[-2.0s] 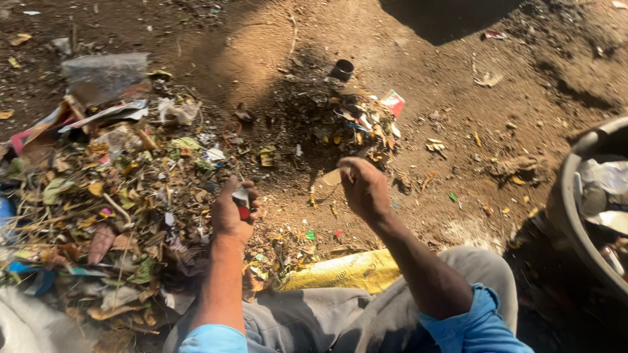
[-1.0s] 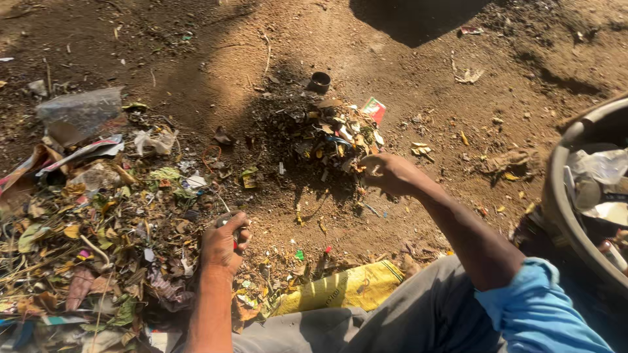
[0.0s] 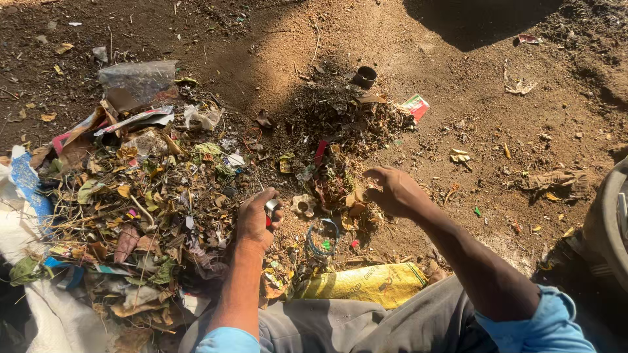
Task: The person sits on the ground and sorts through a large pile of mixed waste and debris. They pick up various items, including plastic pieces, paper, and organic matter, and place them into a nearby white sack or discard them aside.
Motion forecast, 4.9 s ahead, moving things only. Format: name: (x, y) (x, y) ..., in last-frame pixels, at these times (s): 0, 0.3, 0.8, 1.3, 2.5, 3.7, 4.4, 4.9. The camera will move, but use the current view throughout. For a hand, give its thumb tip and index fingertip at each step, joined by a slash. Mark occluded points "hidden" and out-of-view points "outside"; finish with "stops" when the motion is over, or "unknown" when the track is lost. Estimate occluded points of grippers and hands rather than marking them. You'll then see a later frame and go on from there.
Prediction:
bunch of red and silver scraps: (270, 212) (273, 213) (272, 213) (269, 210) (267, 209) (293, 213) (277, 212) (276, 210)
blue-grey wire loop: (322, 238) (316, 242) (294, 277) stops
left hand: (272, 190)/(275, 195) (274, 193)/(276, 196) (275, 191)/(278, 195) (266, 186)/(274, 193) (270, 191)/(270, 192) (290, 190)/(304, 204) (290, 201)/(288, 195) (290, 201)/(289, 194)
right hand: (368, 190)/(364, 176) (333, 236)/(334, 217) (365, 194)/(368, 192) (343, 202)/(336, 186) (362, 192)/(364, 187) (345, 208)/(350, 210) (427, 178)/(423, 184) (368, 220)/(376, 222)

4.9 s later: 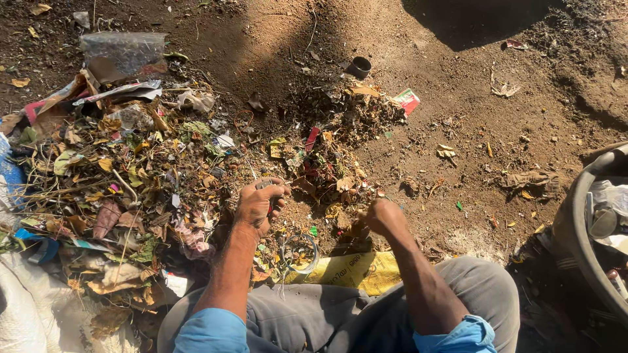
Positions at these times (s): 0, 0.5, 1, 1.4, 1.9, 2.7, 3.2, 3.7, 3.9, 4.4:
small red plastic fragment: hidden hidden hidden hidden hidden (320, 189) (320, 189) (291, 193) (273, 202) (271, 202)
left hand: (282, 187)/(281, 181) (279, 185)/(279, 178) (278, 186)/(277, 179) (277, 187)/(276, 180) (278, 186)/(278, 179) (275, 177)/(282, 183) (276, 175)/(284, 183) (268, 174)/(283, 186) (275, 177)/(282, 183) (280, 183)/(280, 179)
right hand: (356, 210)/(363, 213) (361, 202)/(362, 206) (360, 208)/(356, 194) (356, 193)/(349, 167) (332, 200)/(334, 197) (341, 194)/(341, 194) (343, 191)/(342, 193) (324, 191)/(322, 188) (332, 207)/(336, 199) (395, 179)/(394, 172)

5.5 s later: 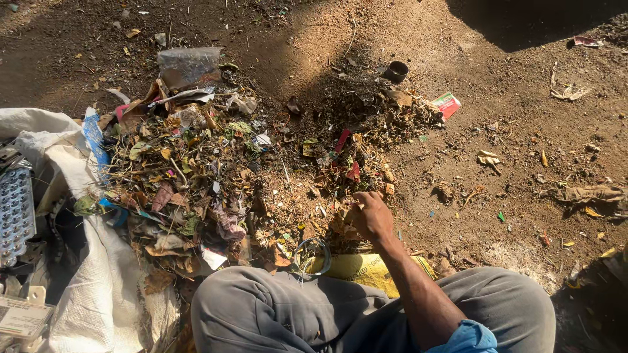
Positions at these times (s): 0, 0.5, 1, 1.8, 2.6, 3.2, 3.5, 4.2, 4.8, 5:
red L-shaped plastic piece: (342, 141) (342, 141) (342, 141) (342, 141) (342, 141) (342, 141) (342, 141) (350, 165) (310, 173) (306, 167)
right hand: (355, 205)/(356, 196) (343, 205)/(341, 206) (361, 189)/(361, 186) (345, 226)/(337, 201) (303, 217)/(299, 198) (368, 182)/(374, 175) (370, 198)/(373, 197) (393, 175)/(395, 179) (372, 185)/(379, 182) (386, 189)/(388, 188)

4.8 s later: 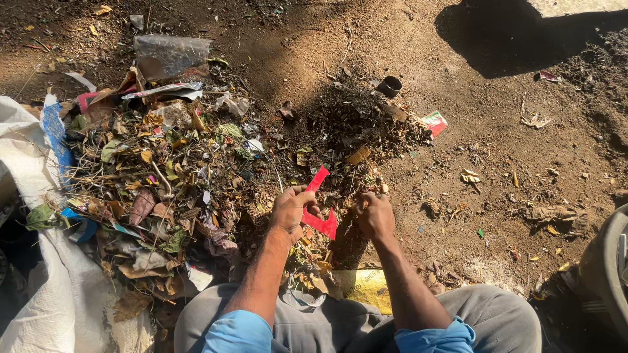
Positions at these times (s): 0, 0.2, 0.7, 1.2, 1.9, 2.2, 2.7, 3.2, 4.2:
red L-shaped plastic piece: (314, 201) (309, 193) (290, 181) (306, 194) (307, 195) (313, 203) stops
left hand: (312, 191)/(311, 190) (304, 188)/(304, 185) (287, 178)/(287, 176) (301, 184)/(304, 183) (296, 183)/(302, 184) (305, 185)/(312, 188) (302, 186)/(307, 183) (306, 187)/(314, 188) (298, 187)/(306, 190)
right hand: (357, 202)/(363, 198) (370, 205)/(370, 204) (356, 215)/(354, 211) (354, 214)/(359, 212) (362, 211)/(358, 207) (368, 211)/(369, 202) (355, 212)/(354, 207) (370, 202)/(371, 199) (357, 194)/(357, 192)

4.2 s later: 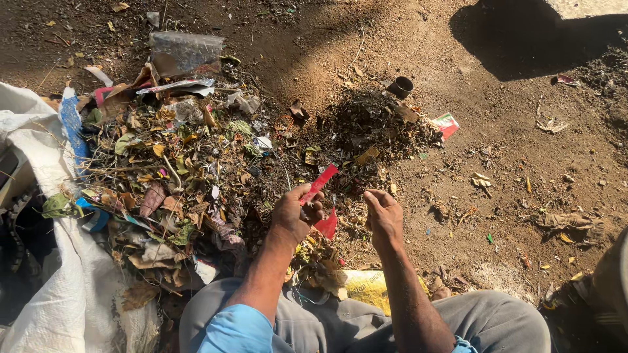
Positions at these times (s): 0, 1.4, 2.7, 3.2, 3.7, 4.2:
red L-shaped plastic piece: (318, 198) (278, 193) hidden hidden hidden hidden
left hand: (306, 184)/(314, 188) (274, 194)/(275, 186) (16, 161)/outside (328, 205)/(324, 198) (325, 202)/(323, 199) (329, 213)/(324, 204)
right hand: (365, 193)/(364, 191) (627, 281)/(585, 258) (390, 234)/(386, 225) (333, 248)/(329, 232) (363, 208)/(361, 207) (344, 209)/(345, 208)

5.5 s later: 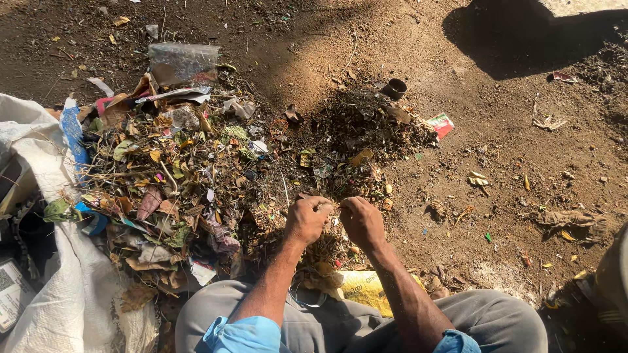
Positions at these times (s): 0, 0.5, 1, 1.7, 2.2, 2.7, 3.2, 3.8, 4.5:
heap of dry leaves and litter: (165, 169) (165, 169) (165, 169) (165, 169) (165, 169) (165, 169) (165, 169) (166, 179) (165, 182)
left hand: (329, 206)/(330, 204) (291, 184)/(269, 173) (281, 177)/(275, 173) (300, 179)/(300, 178) (299, 180)/(302, 180) (298, 179)/(297, 178) (329, 198)/(331, 198) (275, 255)/(288, 245) (250, 188)/(234, 163)
right hand: (344, 205)/(344, 207) (437, 179)/(444, 174) (321, 176)/(319, 163) (346, 201)/(344, 202) (323, 220)/(315, 214) (409, 214)/(408, 195) outside (368, 238)/(369, 225) (284, 252)/(303, 223)

